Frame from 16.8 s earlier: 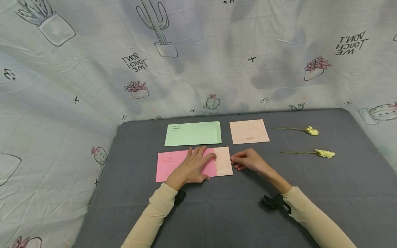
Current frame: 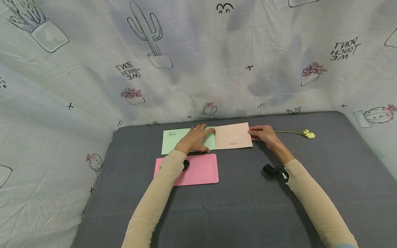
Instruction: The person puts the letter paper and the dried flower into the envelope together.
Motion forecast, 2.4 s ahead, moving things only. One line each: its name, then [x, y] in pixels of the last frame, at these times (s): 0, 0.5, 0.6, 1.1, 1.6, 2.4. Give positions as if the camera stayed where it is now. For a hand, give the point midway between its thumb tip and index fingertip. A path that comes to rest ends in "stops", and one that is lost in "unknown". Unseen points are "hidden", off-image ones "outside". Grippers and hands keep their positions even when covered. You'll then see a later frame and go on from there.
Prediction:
peach letter paper: [233, 136] [230, 137] [229, 137] [225, 138] [221, 137] [221, 138]
right hand: [247, 131] [245, 132] [244, 132] [241, 132] [237, 132] [229, 132]

